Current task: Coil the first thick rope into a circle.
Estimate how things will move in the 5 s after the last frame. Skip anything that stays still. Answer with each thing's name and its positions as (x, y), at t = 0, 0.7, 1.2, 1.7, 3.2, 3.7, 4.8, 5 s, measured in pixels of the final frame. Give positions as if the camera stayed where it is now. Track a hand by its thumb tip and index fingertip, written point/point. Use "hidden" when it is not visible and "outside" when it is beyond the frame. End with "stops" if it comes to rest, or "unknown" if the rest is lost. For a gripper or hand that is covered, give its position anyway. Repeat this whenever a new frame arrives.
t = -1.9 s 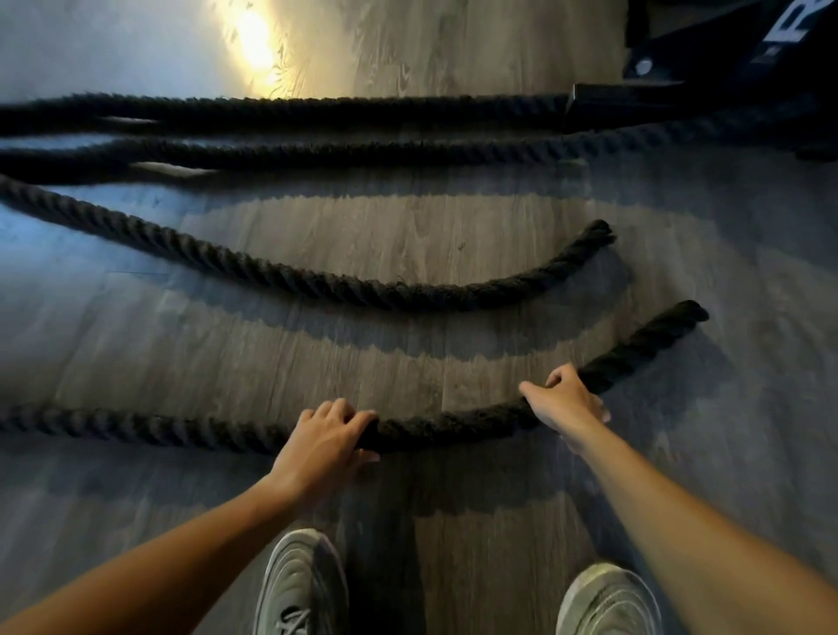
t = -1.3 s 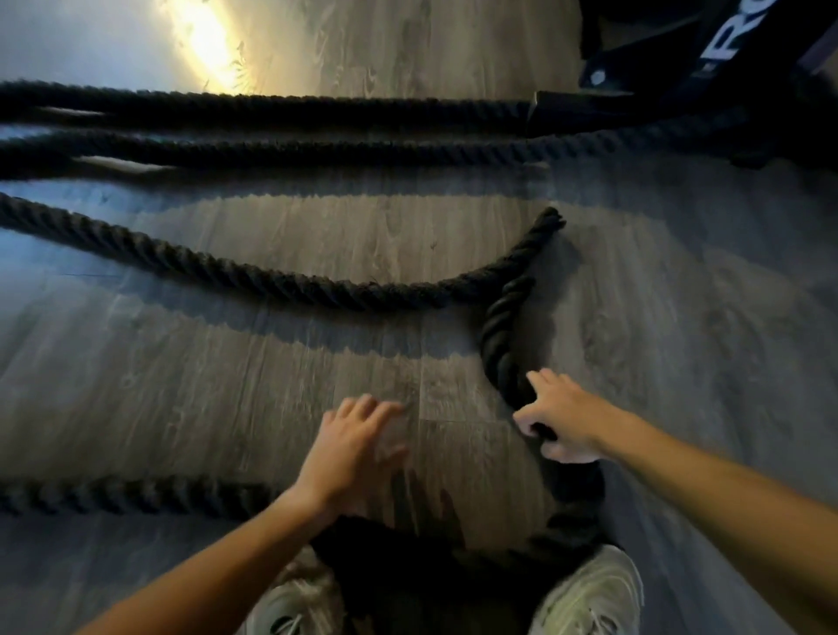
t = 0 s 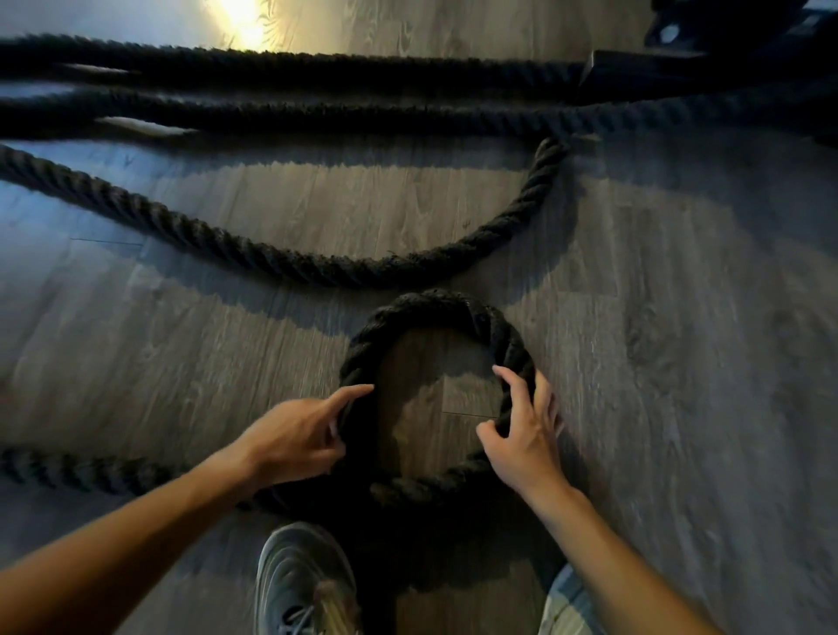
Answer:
thick black rope: (426, 487) (435, 403) (409, 411) (410, 413) (433, 400) (424, 379) (440, 392) (451, 369)
left hand: (343, 443)/(379, 383) (419, 457)/(393, 420) (456, 407)/(416, 404) (390, 447)/(396, 427) (355, 422)/(383, 390) (449, 464)/(423, 427) (380, 448)/(426, 382) (436, 455)/(442, 374)
right hand: (487, 421)/(497, 370) (501, 378)/(482, 344) (470, 423)/(463, 396) (433, 429)/(441, 388) (460, 386)/(472, 352) (461, 382)/(515, 317) (473, 362)/(499, 306) (478, 390)/(533, 332)

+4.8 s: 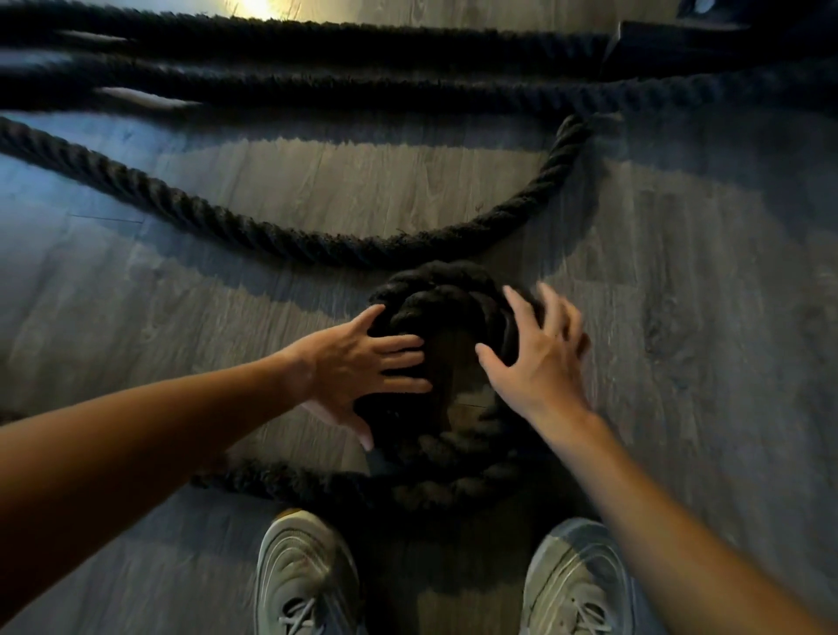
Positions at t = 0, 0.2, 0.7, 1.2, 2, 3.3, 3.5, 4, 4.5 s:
thick black rope: (448, 382) (459, 359) (449, 393) (434, 362) (424, 370) (433, 372) (424, 367) (435, 371) (435, 368)
left hand: (384, 439)/(433, 372) (442, 448)/(450, 364) (360, 457)/(416, 387) (400, 446)/(393, 366) (337, 438)/(388, 365) (342, 436)/(383, 367) (359, 452)/(381, 375) (473, 433)/(438, 386) (324, 322)/(314, 277)
right hand: (483, 352)/(512, 294) (487, 381)/(547, 322) (501, 379)/(536, 303) (497, 338)/(537, 298) (493, 337)/(521, 296) (510, 326)/(537, 288) (510, 342)/(541, 303) (521, 371)/(582, 347) (515, 391)/(588, 373)

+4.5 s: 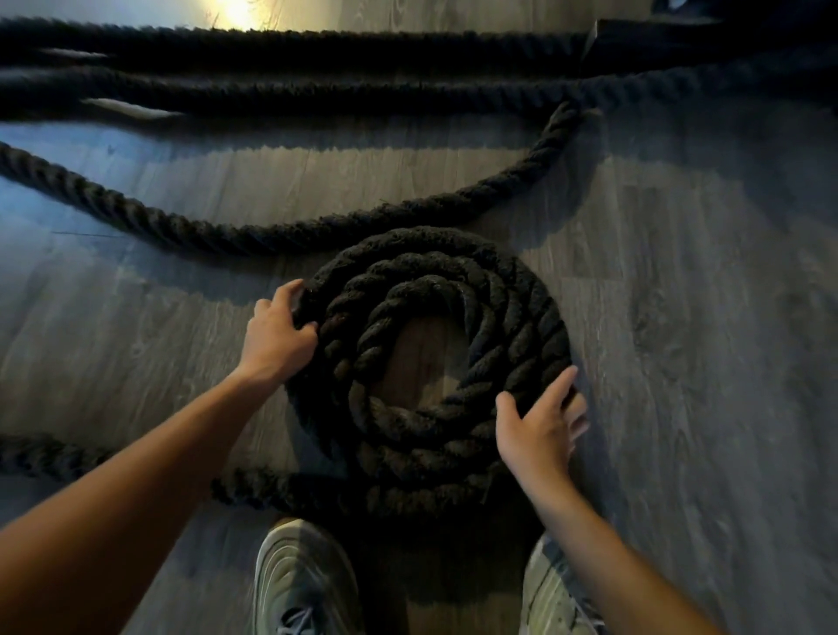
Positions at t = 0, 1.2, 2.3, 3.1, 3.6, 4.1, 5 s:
thick black rope: (427, 371) (427, 366) (439, 353) (439, 356) (437, 365) (437, 359) (424, 353)
left hand: (315, 329)/(302, 285) (317, 350)/(277, 307) (328, 374)/(290, 324) (313, 335)/(287, 293) (320, 381)/(283, 346) (309, 320)/(289, 289) (297, 321)/(275, 284)
right hand: (506, 390)/(578, 369) (544, 358)/(577, 318) (560, 308)/(573, 280) (570, 359)/(592, 335) (571, 323)/(589, 326) (565, 380)/(597, 352) (552, 380)/(587, 351)

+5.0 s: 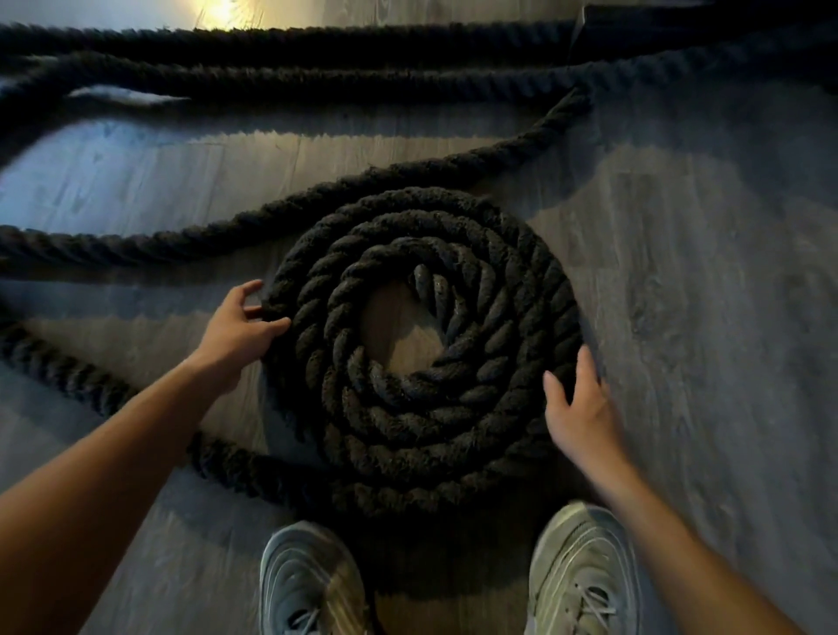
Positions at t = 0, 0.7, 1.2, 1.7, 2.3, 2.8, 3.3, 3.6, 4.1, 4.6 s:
thick black rope: (420, 350) (429, 353) (431, 345) (432, 355) (432, 346) (434, 349) (437, 341) (436, 347) (438, 340) (437, 350)
left hand: (291, 322)/(268, 286) (293, 343)/(260, 317) (312, 387)/(261, 337) (297, 338)/(248, 305) (320, 413)/(258, 356) (290, 330)/(258, 295) (316, 404)/(259, 354) (292, 381)/(242, 345) (297, 345)/(263, 291) (308, 403)/(259, 345)
right hand: (550, 371)/(584, 341) (569, 352)/(600, 335) (565, 286)/(582, 266) (575, 364)/(605, 351) (563, 273)/(580, 257) (574, 386)/(616, 368) (577, 280)/(600, 268) (584, 315)/(613, 313) (586, 343)/(620, 326) (594, 310)/(617, 296)

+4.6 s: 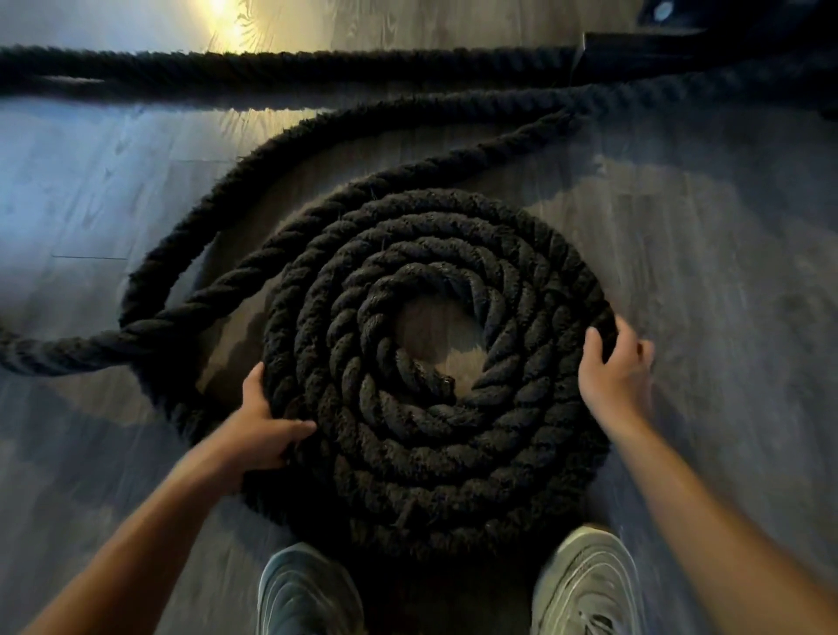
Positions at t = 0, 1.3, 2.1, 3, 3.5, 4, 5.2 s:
thick black rope: (439, 369) (440, 359) (447, 334) (450, 332) (450, 332) (450, 332) (443, 343)
thick black rope: (272, 255) (272, 255) (239, 323) (331, 411) (217, 461) (512, 25) (512, 25)
left hand: (309, 420)/(262, 361) (295, 336)/(266, 311) (283, 331)/(258, 291) (340, 289)/(333, 278) (241, 312)/(186, 275) (355, 353)/(360, 318) (488, 328)/(438, 342)
right hand: (596, 330)/(619, 316) (593, 397)/(627, 382) (612, 313)/(631, 293) (316, 416)/(348, 406) (392, 395)/(390, 392) (439, 384)/(438, 375) (546, 356)/(576, 319)

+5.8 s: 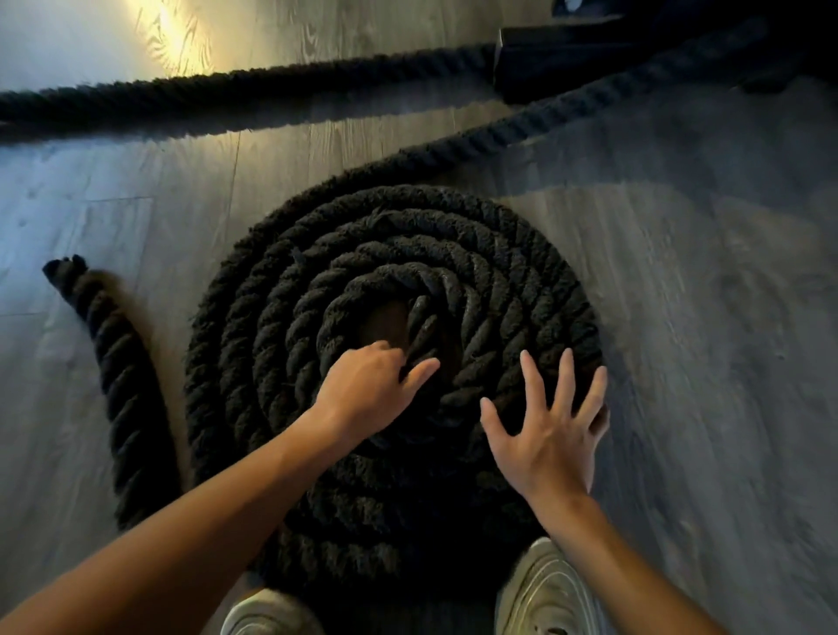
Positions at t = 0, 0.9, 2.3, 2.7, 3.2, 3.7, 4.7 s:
thick black rope: (395, 373) (419, 320) (508, 278) (513, 277) (596, 270) (611, 269) (708, 249)
left hand: (434, 362)/(395, 381) (412, 345)/(414, 311) (351, 310)/(320, 296) (343, 272)/(321, 250) (447, 327)/(407, 321) (443, 298)/(400, 257) (572, 347)/(555, 313)
right hand: (489, 404)/(533, 360) (525, 376)/(561, 337) (670, 361)/(688, 366) (594, 421)/(651, 414) (778, 387)/(801, 396) (682, 375)/(767, 404) (736, 393)/(816, 394)

